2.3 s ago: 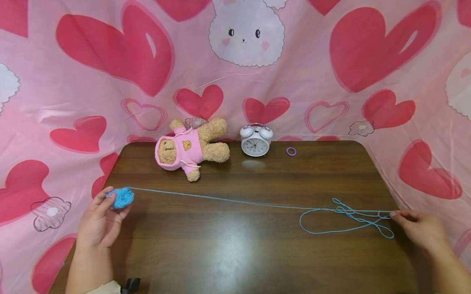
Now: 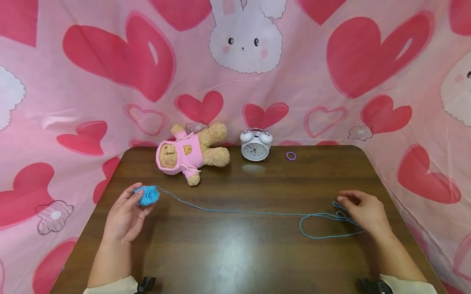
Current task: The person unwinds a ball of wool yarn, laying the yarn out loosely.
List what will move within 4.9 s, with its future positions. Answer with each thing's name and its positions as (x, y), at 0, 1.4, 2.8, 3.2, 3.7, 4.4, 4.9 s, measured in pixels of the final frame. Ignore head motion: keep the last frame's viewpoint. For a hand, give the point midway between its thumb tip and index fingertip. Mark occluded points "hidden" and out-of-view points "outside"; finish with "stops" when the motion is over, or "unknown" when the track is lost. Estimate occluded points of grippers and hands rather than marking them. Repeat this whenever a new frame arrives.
ball of blue yarn: (148, 195) (167, 187) (180, 186) (173, 187) (167, 190) (164, 193) (162, 194)
left hand: (138, 188) (159, 179) (174, 177) (166, 179) (159, 182) (156, 185) (154, 186)
right hand: (342, 197) (244, 195) (213, 200) (226, 198) (240, 198) (275, 196) (300, 196)

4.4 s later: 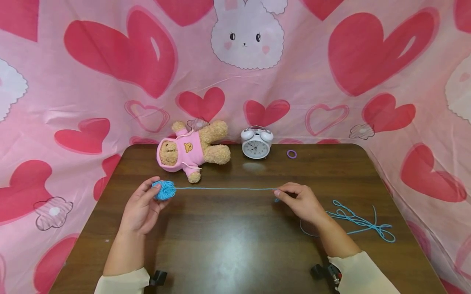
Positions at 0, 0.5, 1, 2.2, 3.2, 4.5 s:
ball of blue yarn: (165, 190) (163, 191) (159, 192) (154, 196) (139, 198) (143, 198)
left hand: (157, 182) (155, 183) (150, 184) (145, 187) (128, 190) (132, 190)
right hand: (275, 194) (300, 194) (327, 196) (368, 195) (395, 212) (393, 213)

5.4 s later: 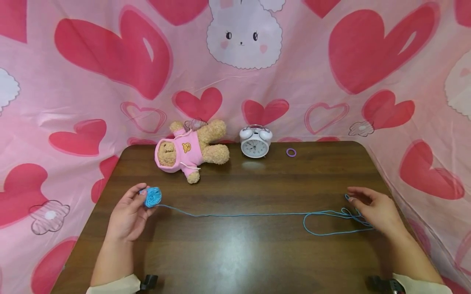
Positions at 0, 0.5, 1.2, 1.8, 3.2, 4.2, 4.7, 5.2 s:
ball of blue yarn: (152, 197) (156, 195) (161, 192) (167, 191) (177, 186) (174, 187) (177, 191) (172, 190)
left hand: (143, 190) (146, 190) (158, 189) (162, 188) (173, 188) (171, 189) (170, 192) (166, 192)
right hand: (352, 195) (329, 191) (297, 189) (267, 192) (209, 208) (225, 204) (240, 191) (258, 188)

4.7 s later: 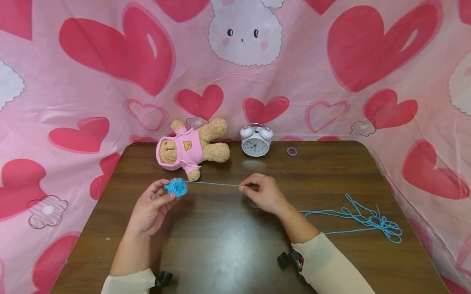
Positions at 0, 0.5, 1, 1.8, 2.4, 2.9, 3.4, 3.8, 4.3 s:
ball of blue yarn: (177, 188) (173, 187) (170, 189) (165, 189) (163, 186) (162, 189) (161, 192) (155, 198) (152, 198)
left hand: (170, 190) (166, 189) (162, 188) (164, 187) (157, 185) (154, 186) (154, 187) (151, 188) (150, 190)
right hand: (240, 189) (258, 186) (282, 182) (302, 188) (310, 194) (330, 196) (354, 197) (371, 196) (386, 202)

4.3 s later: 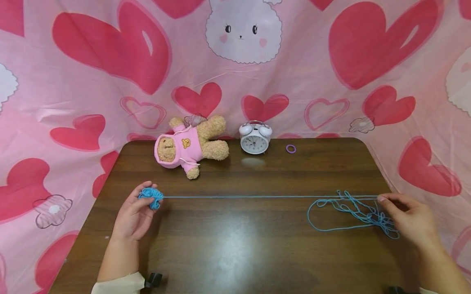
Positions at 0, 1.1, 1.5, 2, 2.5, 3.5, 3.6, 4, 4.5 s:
ball of blue yarn: (152, 198) (136, 199) (133, 199) (137, 198) (138, 196) (143, 191) (145, 191) (151, 190) (160, 188)
left hand: (150, 189) (130, 193) (126, 193) (132, 193) (136, 192) (143, 192) (144, 191) (150, 190) (160, 186)
right hand: (384, 200) (411, 208) (406, 215) (402, 217) (408, 213) (358, 190) (353, 189) (329, 187) (300, 185)

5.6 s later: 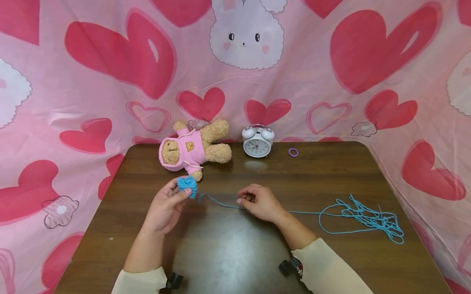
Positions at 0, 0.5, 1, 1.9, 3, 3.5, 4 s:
ball of blue yarn: (188, 187) (193, 187) (192, 186) (179, 189) (176, 195) (177, 203) (172, 198)
left hand: (188, 185) (194, 185) (193, 184) (179, 188) (174, 191) (174, 194) (166, 192)
right hand: (238, 199) (218, 201) (214, 202) (239, 197) (269, 196) (279, 192) (292, 193)

